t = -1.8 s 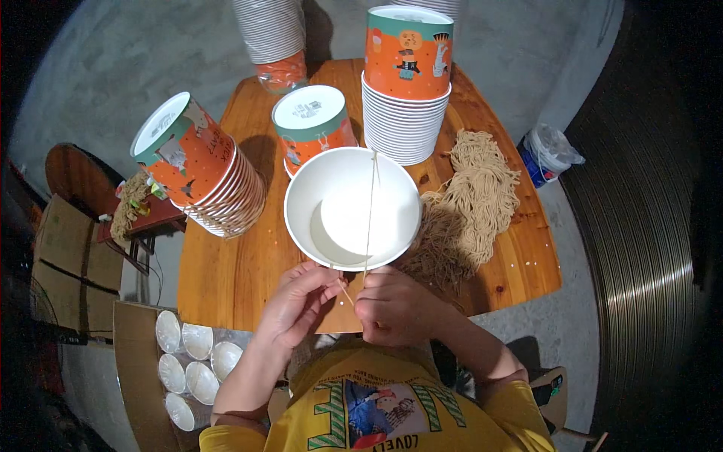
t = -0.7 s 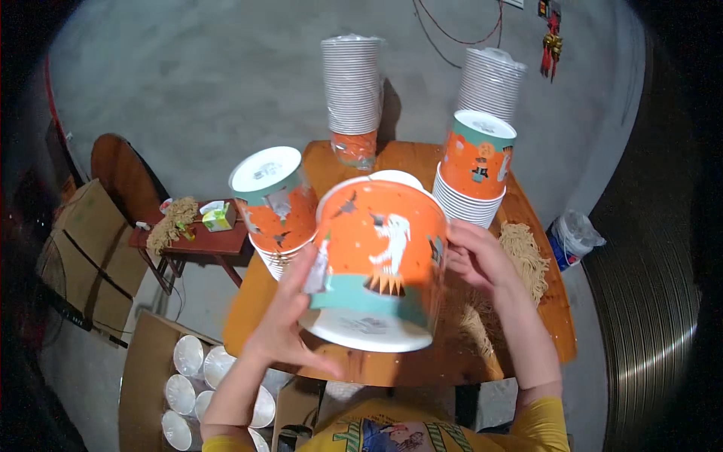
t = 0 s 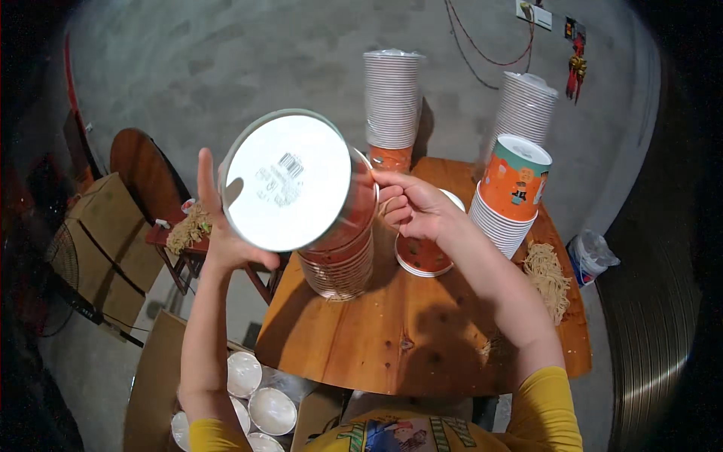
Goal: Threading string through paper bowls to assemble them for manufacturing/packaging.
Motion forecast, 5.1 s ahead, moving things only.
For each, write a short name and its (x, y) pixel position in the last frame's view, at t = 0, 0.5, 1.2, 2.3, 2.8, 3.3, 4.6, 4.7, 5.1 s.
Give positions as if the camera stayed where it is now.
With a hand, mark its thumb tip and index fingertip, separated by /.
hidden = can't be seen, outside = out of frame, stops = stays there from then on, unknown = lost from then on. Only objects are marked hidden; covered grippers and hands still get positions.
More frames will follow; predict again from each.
orange paper bowl with string handle: (298, 184) (314, 176) (318, 194) (323, 204) stops
orange paper bowl with green band: (429, 240) (429, 240) (429, 240) (429, 240) (429, 240) (434, 224) (530, 267) (536, 265) (541, 271)
orange paper bowl with green band: hidden hidden hidden hidden hidden hidden (436, 254) (439, 248) (447, 244)
orange paper bowl with green band: hidden hidden hidden hidden hidden hidden (433, 245) (441, 234) (409, 239)
tan string piece: hidden (356, 221) (343, 243) (337, 259) (337, 259) hidden hidden hidden hidden
left hand: (281, 274)/(203, 148) (303, 195)/(254, 117) (294, 197)/(270, 131) (296, 199)/(277, 143) (256, 198)/(239, 169) (398, 284)/(391, 272) (416, 238)/(409, 232) (436, 235)/(423, 222) (427, 207)/(423, 200)
right hand: (376, 172)/(374, 180) (389, 192)/(379, 188) (367, 223)/(367, 209) (393, 263)/(387, 263) (431, 229)/(433, 215) (446, 220)/(447, 213) (520, 279)/(524, 274) (520, 277)/(523, 272) (545, 294)/(546, 289)

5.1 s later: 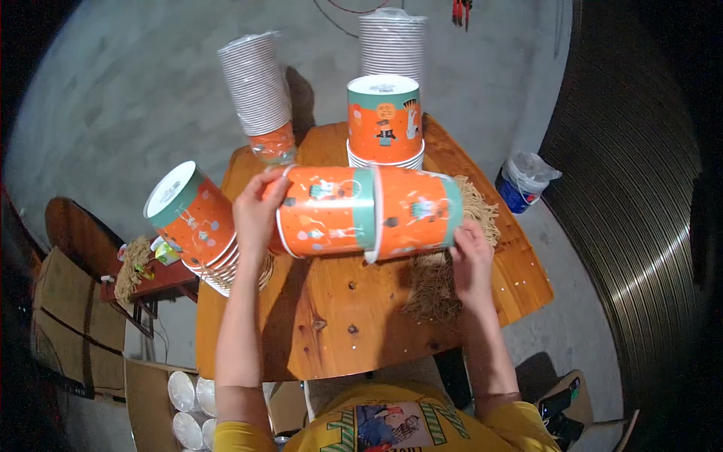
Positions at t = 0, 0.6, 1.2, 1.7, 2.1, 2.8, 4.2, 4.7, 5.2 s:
orange paper bowl with green band: (415, 214) (444, 215) (437, 212) (413, 227) (379, 254) (343, 271) (340, 278) stops
orange paper bowl with green band: (325, 211) (317, 185) (319, 154) stops
orange paper bowl with green band: (275, 220) (279, 155) (304, 209) (315, 204) stops
tan string piece: hidden hidden hidden hidden hidden hidden (392, 333) (357, 355) (356, 353)
left hand: (286, 181)/(284, 175) (307, 159)/(315, 142) (324, 248)/(334, 214) (327, 227)/(342, 202) (307, 284)/(324, 276) (336, 330)/(348, 313) (367, 346)/(368, 349) (351, 354)/(347, 357) (351, 355)/(346, 356)
right hand: (458, 233)/(458, 227) (493, 249)/(490, 239) (486, 250)/(479, 239) (472, 265)/(460, 250) (453, 269)/(447, 266) (447, 300)/(436, 293) (409, 330)/(407, 317) (364, 360)/(366, 352) (363, 359)/(364, 350)

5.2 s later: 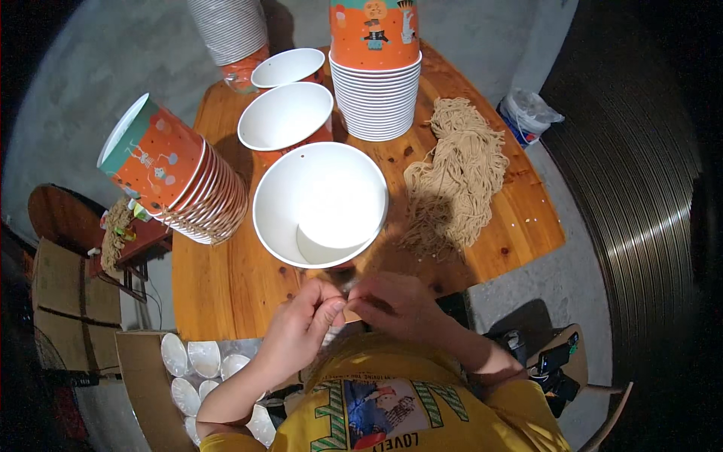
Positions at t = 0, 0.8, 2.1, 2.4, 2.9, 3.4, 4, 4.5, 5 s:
tan string piece: (346, 301) (361, 271) (362, 256) (361, 240) (366, 230) (364, 245) (387, 226) (362, 249) (380, 236)
left hand: (340, 303)/(333, 304) (326, 272)/(329, 259) (351, 253)/(348, 252) (352, 236)/(349, 236) (362, 248)/(371, 221) (374, 246)/(380, 248) (373, 231)/(379, 238) (374, 233)/(381, 235) (370, 241)/(372, 225)
right hand: (355, 308)/(355, 296) (360, 273)/(369, 272) (366, 261)/(373, 255) (368, 246)/(373, 246) (367, 232)/(368, 233) (375, 210)/(364, 216) (389, 243)/(392, 222) (368, 259)/(371, 246) (398, 233)/(405, 203)

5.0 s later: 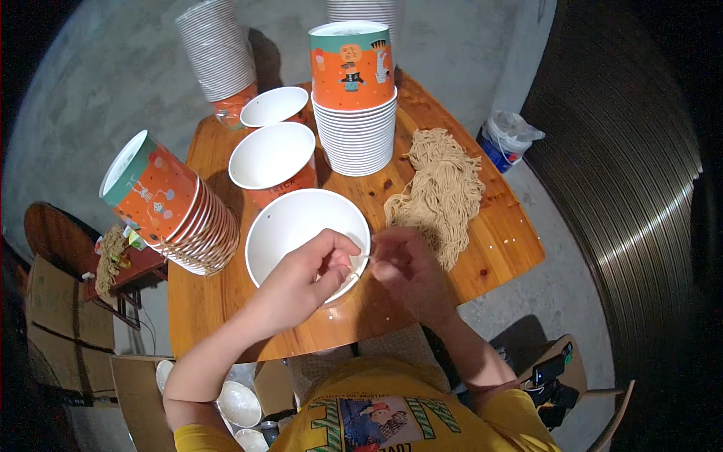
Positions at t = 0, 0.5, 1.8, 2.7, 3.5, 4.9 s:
tan string piece: (358, 267) (361, 269) (354, 274) (356, 271) (358, 274) (351, 294)
left hand: (348, 271)/(351, 257) (343, 272)/(351, 248) (338, 274)/(336, 269) (345, 278)/(338, 248) (353, 282)/(353, 249) (347, 279)/(342, 275)
right hand: (374, 263)/(380, 235) (353, 277)/(363, 274) (347, 279)/(355, 274) (360, 275)/(363, 271) (363, 277)/(365, 266) (352, 310)/(357, 308)

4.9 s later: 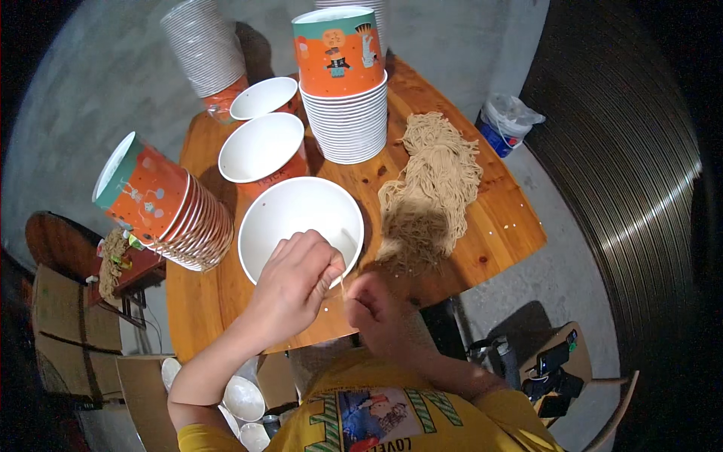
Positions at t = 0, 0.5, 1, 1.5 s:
orange paper bowl with green band: (300, 232) (300, 232) (320, 221) (320, 222)
left hand: (337, 271)/(332, 267) (320, 264)/(319, 257) (289, 294)/(288, 289) (338, 300)/(354, 304)
right hand: (346, 302)/(350, 300) (338, 305)/(344, 302) (345, 297)/(342, 301) (349, 334)/(350, 337)

